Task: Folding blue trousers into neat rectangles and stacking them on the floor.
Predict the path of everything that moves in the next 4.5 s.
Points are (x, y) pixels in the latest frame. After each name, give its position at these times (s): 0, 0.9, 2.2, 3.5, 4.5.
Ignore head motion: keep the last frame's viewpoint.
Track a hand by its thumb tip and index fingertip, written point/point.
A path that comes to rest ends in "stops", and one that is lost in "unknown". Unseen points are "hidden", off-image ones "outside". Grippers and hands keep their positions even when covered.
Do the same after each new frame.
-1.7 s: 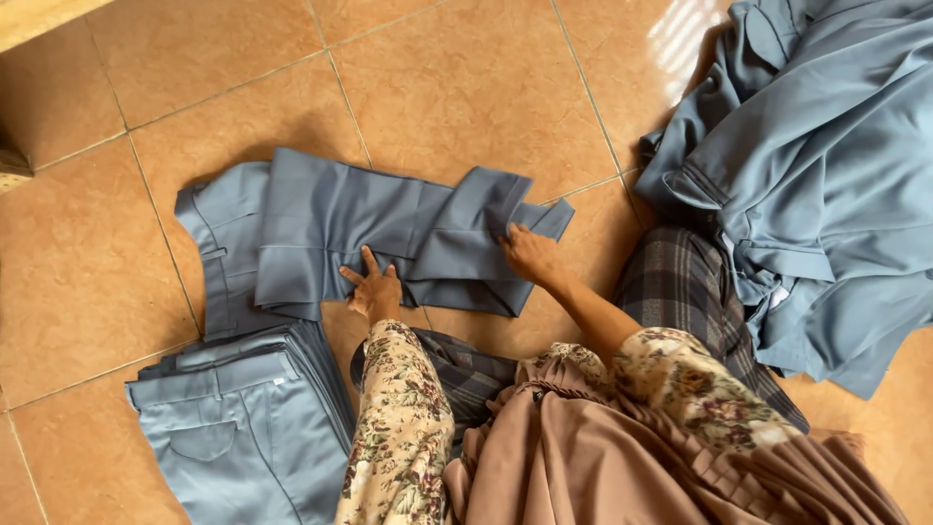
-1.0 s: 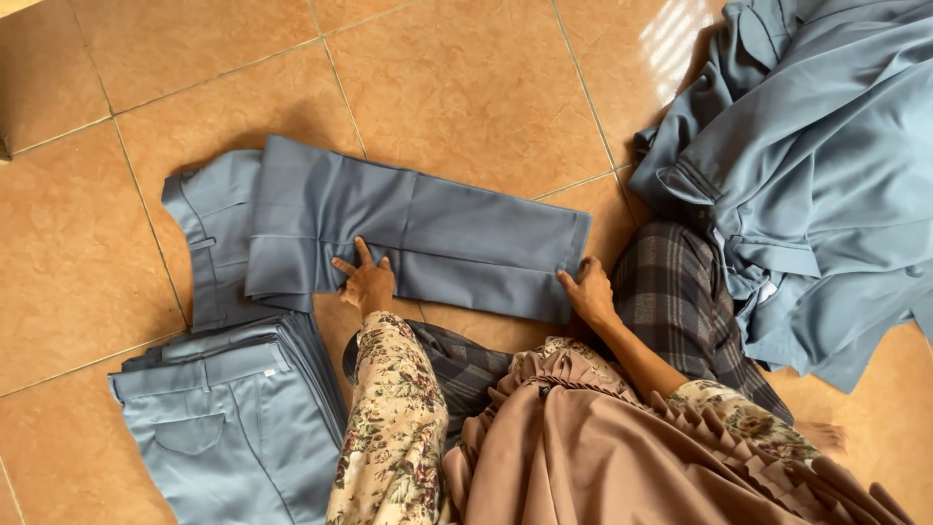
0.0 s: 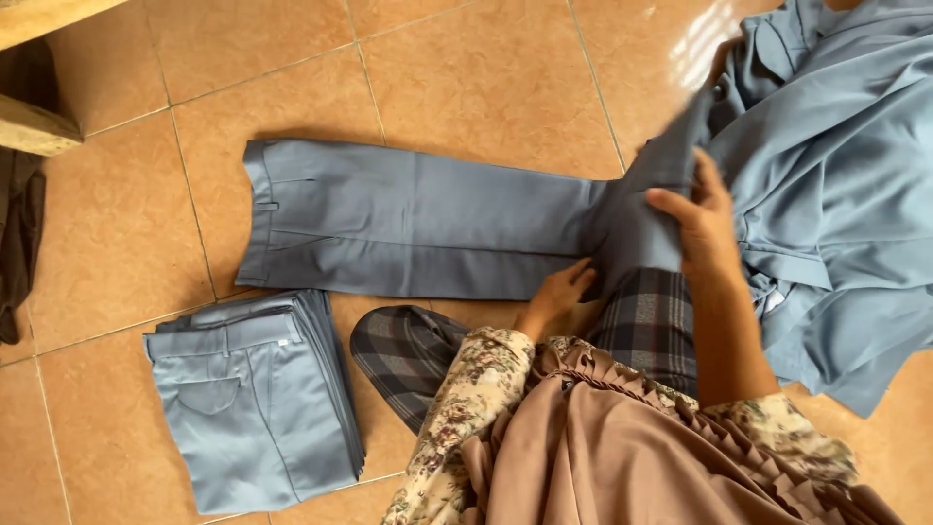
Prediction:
blue trousers: (474, 226) (416, 221) (482, 220) (372, 207) (492, 243)
left hand: (594, 272)/(587, 260) (415, 269)/(391, 255) (522, 293)/(515, 305) (457, 179)/(410, 172) (491, 293)/(474, 294)
right hand: (642, 193)/(678, 140) (569, 254)/(581, 241) (485, 267)/(492, 230) (475, 282)/(477, 261) (548, 207)/(554, 213)

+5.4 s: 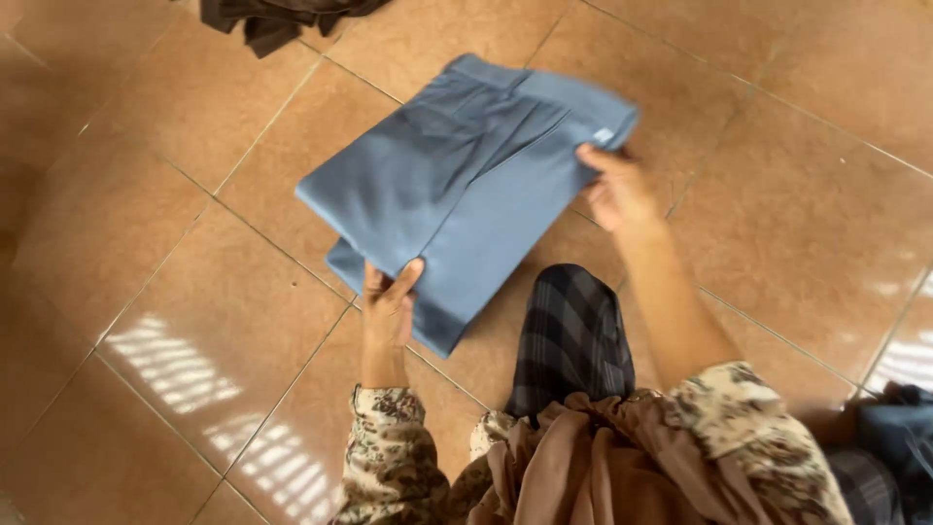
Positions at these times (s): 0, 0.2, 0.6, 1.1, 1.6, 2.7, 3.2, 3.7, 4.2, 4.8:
blue trousers: (464, 182) (417, 220) (403, 220) (389, 222) (674, 261) stops
left hand: (423, 263)/(389, 230) (396, 299)/(376, 288) (397, 299)/(371, 290) (394, 303)/(343, 289) (508, 224)/(476, 196) (815, 329)/(811, 290) (904, 475)/(929, 438) outside (915, 397)/(918, 403) (714, 350)/(739, 294)
right hand: (581, 149)/(598, 129) (505, 214)/(534, 197) (512, 233)/(532, 210) (525, 233)/(545, 200) (528, 221)/(535, 186) (837, 339)/(881, 332) outside outside outside (862, 389)/(899, 364)

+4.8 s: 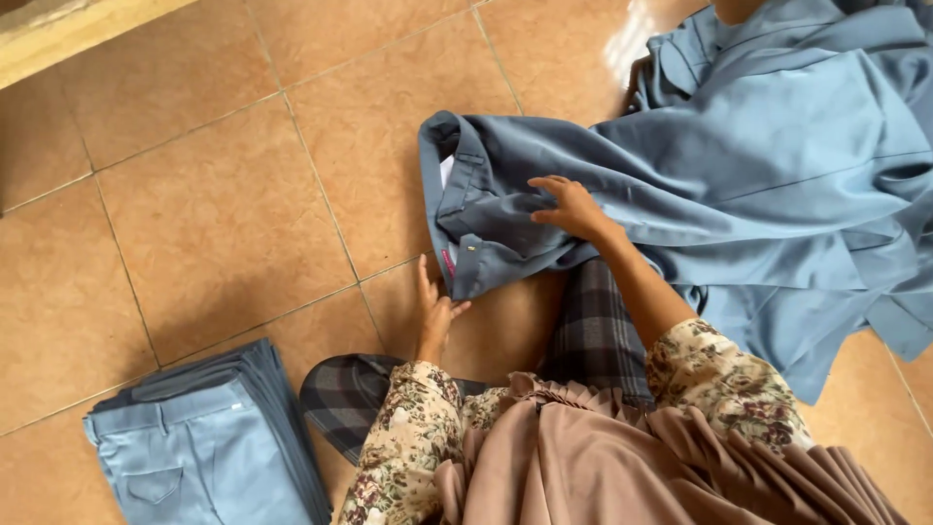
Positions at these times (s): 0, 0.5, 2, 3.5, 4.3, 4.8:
blue trousers: (671, 190) (635, 191) (506, 228) (379, 255) (363, 232) (367, 239)
left hand: (449, 302)/(416, 255) (434, 254)/(421, 252) (297, 308)/(259, 320) (302, 308)/(276, 293) (371, 292)/(337, 277) (363, 288)/(358, 272)
right hand: (533, 220)/(528, 183) (508, 158)/(511, 145) (491, 277)/(473, 270) (506, 259)/(485, 253) (534, 192)/(530, 181) (542, 171)/(534, 147)

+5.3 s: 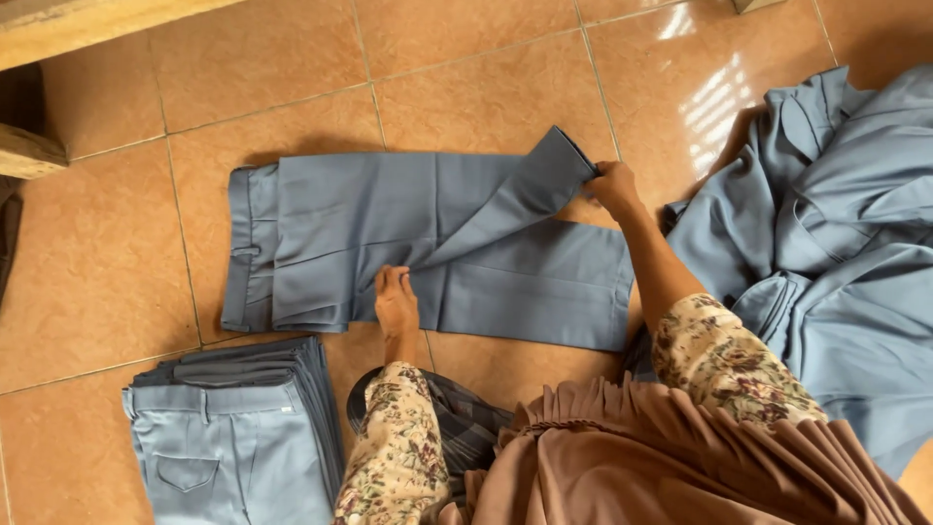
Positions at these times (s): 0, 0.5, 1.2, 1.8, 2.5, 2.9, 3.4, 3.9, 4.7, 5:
blue trousers: (423, 241) (444, 256) (450, 271) (504, 286) (449, 283) (446, 282) (522, 297) (522, 296) (517, 296) (516, 301)
left hand: (406, 273)/(406, 272) (421, 325)/(421, 325) (433, 333)/(434, 314) (527, 348)/(540, 310) (578, 365)/(571, 367) (449, 324)/(432, 300) (533, 353)/(526, 313) (603, 392)/(575, 393) (451, 339)/(424, 332) (464, 338)/(434, 338)
right hand: (583, 190)/(584, 175) (653, 289)/(632, 288) (615, 302)/(647, 283) (730, 311)/(736, 281) (538, 296)/(540, 269) (601, 325)/(632, 298) (704, 302)/(711, 269) (486, 338)/(490, 292) (545, 391)/(537, 326) (552, 382)/(543, 320)

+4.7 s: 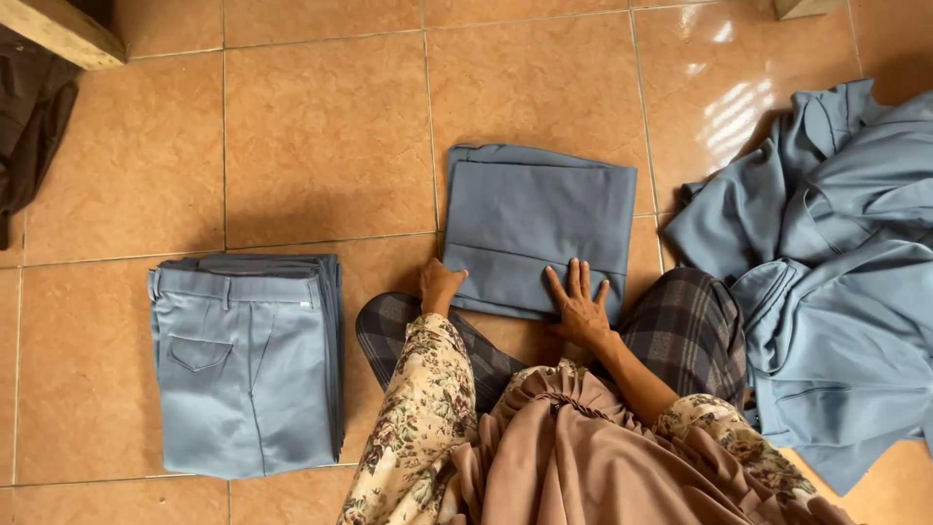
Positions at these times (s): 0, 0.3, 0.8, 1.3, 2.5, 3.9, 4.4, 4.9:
blue trousers: (536, 233) (535, 235) (452, 226) (524, 221) (306, 262) (267, 318) stops
left hand: (464, 273)/(439, 264) (480, 265)/(449, 268) (490, 233)/(465, 218) (498, 302)/(472, 309) (278, 393)/(250, 366) (304, 339)/(254, 342) (412, 237)/(373, 217) (589, 202)/(570, 167)
right hand: (546, 331)/(550, 268) (553, 325)/(556, 263) (516, 315)/(512, 288) (557, 298)/(549, 290) (374, 157)/(367, 138) (318, 307)/(284, 283) (437, 216)/(430, 178) (622, 200)/(642, 166)

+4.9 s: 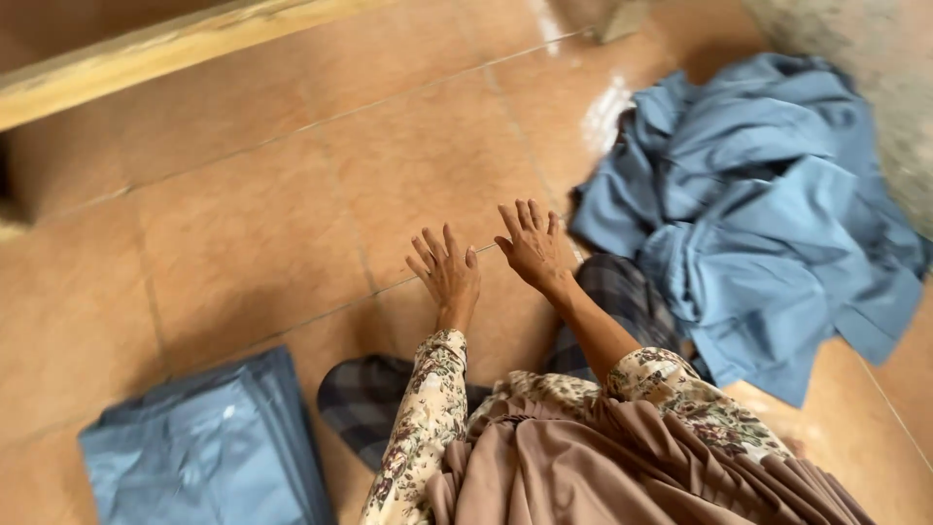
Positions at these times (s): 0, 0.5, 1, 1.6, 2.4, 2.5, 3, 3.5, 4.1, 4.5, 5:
blue trousers: (758, 248) (758, 248) (764, 243) (720, 229) (707, 215) (695, 212) (664, 242) (640, 215) (590, 265) (538, 260) (465, 274)
left hand: (472, 251)/(446, 227) (625, 273)/(615, 240) (665, 295)/(632, 231) (544, 209)/(521, 196) (544, 239)/(533, 243) (520, 232)/(508, 237) (461, 302)/(434, 302) (451, 229)/(461, 222) (436, 304)/(432, 316) (339, 273)/(322, 298) (203, 323)/(221, 334)
right hand: (498, 240)/(504, 208) (651, 272)/(686, 238) (717, 228)/(713, 197) (702, 255)/(678, 218) (644, 243)/(642, 228) (644, 197)/(646, 195) (535, 201)/(542, 190) (538, 110)/(549, 93) (452, 344)/(449, 311) (497, 287)/(485, 272) (504, 293)/(490, 281)

